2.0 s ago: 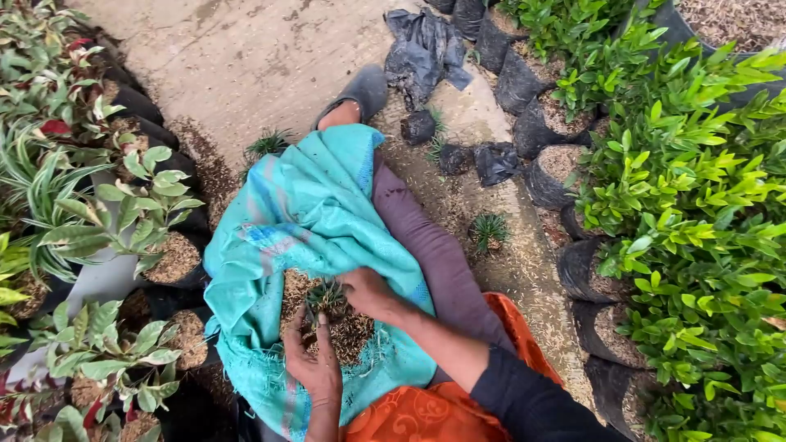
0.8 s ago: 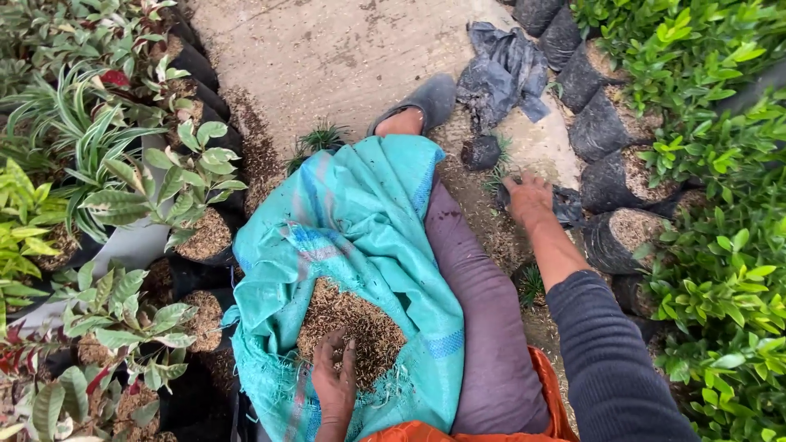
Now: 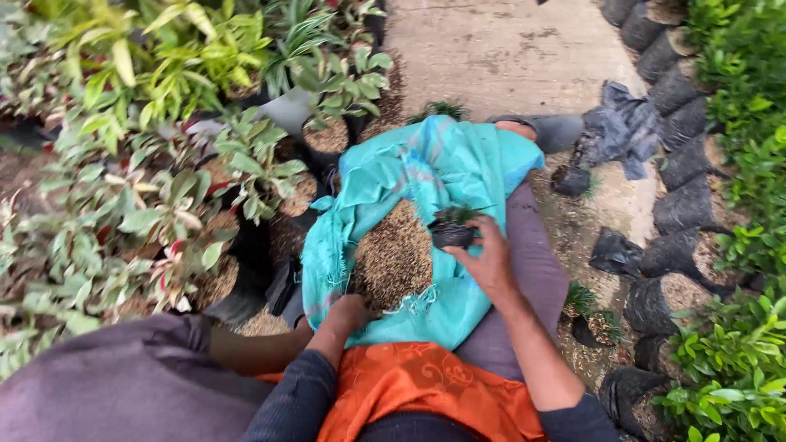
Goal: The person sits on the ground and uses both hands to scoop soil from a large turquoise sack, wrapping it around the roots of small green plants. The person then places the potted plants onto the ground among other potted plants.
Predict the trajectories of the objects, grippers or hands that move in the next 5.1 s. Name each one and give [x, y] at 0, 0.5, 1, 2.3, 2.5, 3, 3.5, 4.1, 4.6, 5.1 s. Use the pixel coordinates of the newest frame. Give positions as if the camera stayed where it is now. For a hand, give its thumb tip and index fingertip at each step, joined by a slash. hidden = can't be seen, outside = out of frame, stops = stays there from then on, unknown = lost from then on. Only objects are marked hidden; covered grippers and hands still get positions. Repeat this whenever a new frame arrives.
small grassy plant in black polybag: [453, 230] [367, 283] [363, 293] [360, 285] [359, 282] [362, 283] [368, 284] [368, 287] [362, 279] [368, 288]
left hand: [367, 307]/[358, 317] [360, 278]/[358, 284] [364, 286]/[361, 296] [361, 290]/[364, 285] [363, 294]/[366, 284] [370, 304]/[377, 287] [376, 301]/[382, 288] [378, 295]/[373, 287] [373, 294]/[363, 283] [368, 307]/[360, 294]
right hand: [445, 248]/[466, 224] [379, 289]/[383, 274] [372, 308]/[370, 279] [390, 281]/[379, 269] [393, 278]/[379, 264] [390, 282]/[382, 271] [401, 287]/[393, 276] [394, 314]/[391, 305] [389, 305]/[379, 300] [385, 295]/[383, 277]

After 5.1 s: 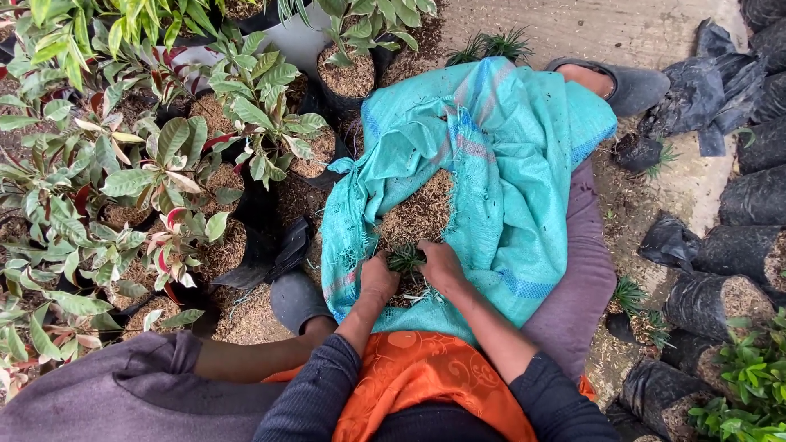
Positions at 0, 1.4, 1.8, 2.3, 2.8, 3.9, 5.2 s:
left hand: [396, 273]/[388, 257] [388, 267]/[399, 262] [416, 282]/[407, 255] [405, 275]/[403, 262] [408, 278]/[418, 272] [407, 283]/[415, 279] [411, 276]/[419, 272]
right hand: [420, 266]/[418, 245] [422, 255]/[417, 248] [420, 247]/[414, 243] [421, 250]/[416, 247] [426, 235]/[404, 210] [414, 271]/[406, 242] [415, 247]/[407, 235]

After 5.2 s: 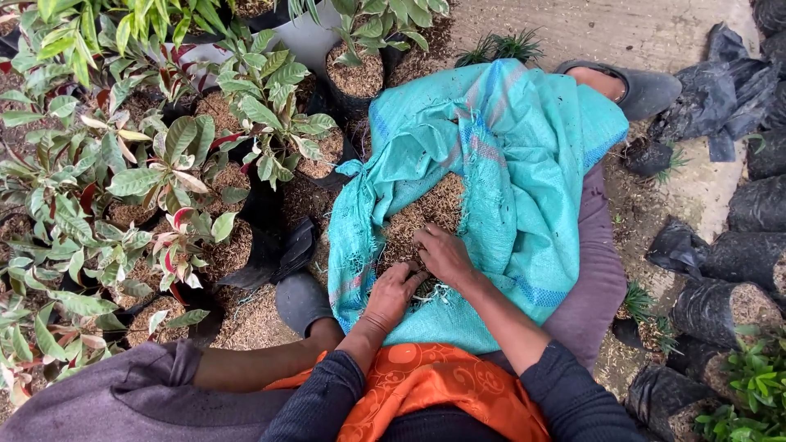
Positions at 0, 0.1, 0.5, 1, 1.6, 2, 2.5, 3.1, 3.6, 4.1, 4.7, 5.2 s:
small grassy plant in black polybag: [418, 270] [419, 267] [422, 266] [427, 273] [422, 259] [424, 257] [424, 253] [427, 252] [426, 256] stops
left hand: [418, 279]/[426, 276] [419, 278]/[426, 276] [418, 277]/[426, 273] [416, 271]/[419, 266] [418, 251]/[419, 245] [424, 250]/[423, 242] [423, 257]/[418, 262] [424, 273]/[420, 265] [420, 273]/[421, 270] [419, 275]/[421, 278] [425, 278]/[419, 281] [414, 268]/[410, 272]
right hand: [422, 250]/[415, 237] [420, 241]/[416, 230] [427, 244]/[424, 234] [443, 253]/[444, 243] [436, 295]/[446, 272] [444, 275]/[441, 254] [428, 252]/[430, 233] [427, 251]/[432, 232] [424, 250]/[433, 235] [438, 262]/[428, 260] [428, 268]/[442, 236] [429, 267]/[421, 240]

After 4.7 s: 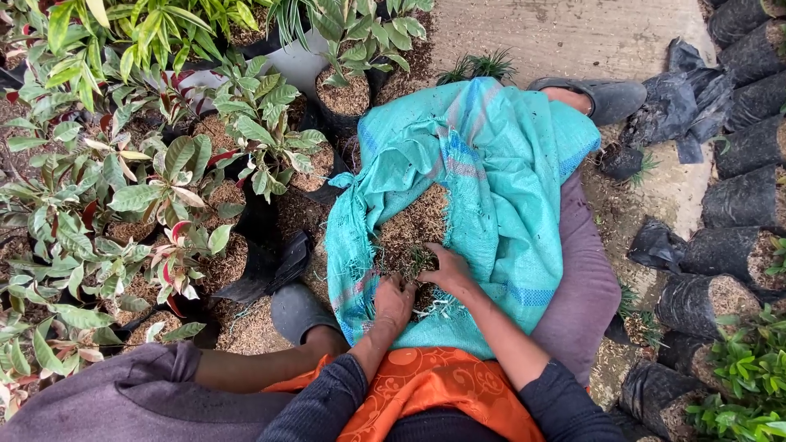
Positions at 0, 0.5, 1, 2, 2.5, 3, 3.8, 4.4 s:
left hand: [413, 285]/[407, 289] [401, 276]/[398, 280] [404, 274]/[399, 269] [416, 277]/[411, 263] [411, 279]/[410, 263] [412, 276]/[408, 263] [408, 267]/[400, 261] [404, 268]/[401, 261]
right hand: [415, 274]/[427, 243] [416, 273]/[407, 247] [417, 272]/[407, 264] [435, 256]/[433, 246] [427, 261]/[431, 253] [433, 272]/[425, 264] [422, 269]/[422, 251] [448, 288]/[447, 287]

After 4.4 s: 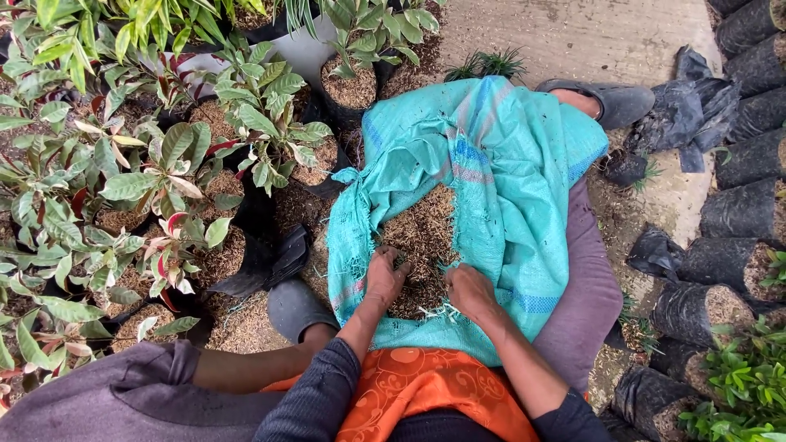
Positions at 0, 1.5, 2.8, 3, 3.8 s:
left hand: [408, 265]/[404, 258] [398, 284]/[385, 271] [400, 278]/[393, 260] [401, 274]/[404, 258] [408, 272]/[412, 253]
right hand: [450, 287]/[450, 286] [421, 276]/[428, 253] [422, 269]/[422, 253] [424, 260]/[424, 252] [434, 264]/[429, 248]

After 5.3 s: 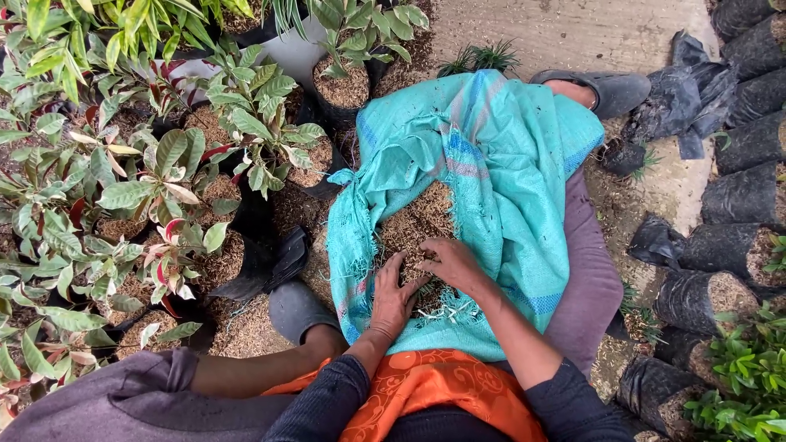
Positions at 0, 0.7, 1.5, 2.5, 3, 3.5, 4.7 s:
small grassy plant in black polybag: [415, 273] [417, 277] [422, 273] [688, 281] hidden hidden [651, 297]
small grassy plant in black polybag: [625, 156] [625, 156] [625, 156] [625, 156] [625, 156] [630, 153] [405, 279]
left hand: [419, 290]/[430, 278] [401, 265]/[400, 261] [403, 263]/[402, 256] [395, 191]/[392, 168] unknown
right hand: [422, 263]/[419, 250] [424, 261]/[426, 247] [428, 259]/[428, 248] [672, 295]/[672, 285] [633, 182]/[635, 179] [624, 163]/[638, 166] [419, 270]/[411, 254]

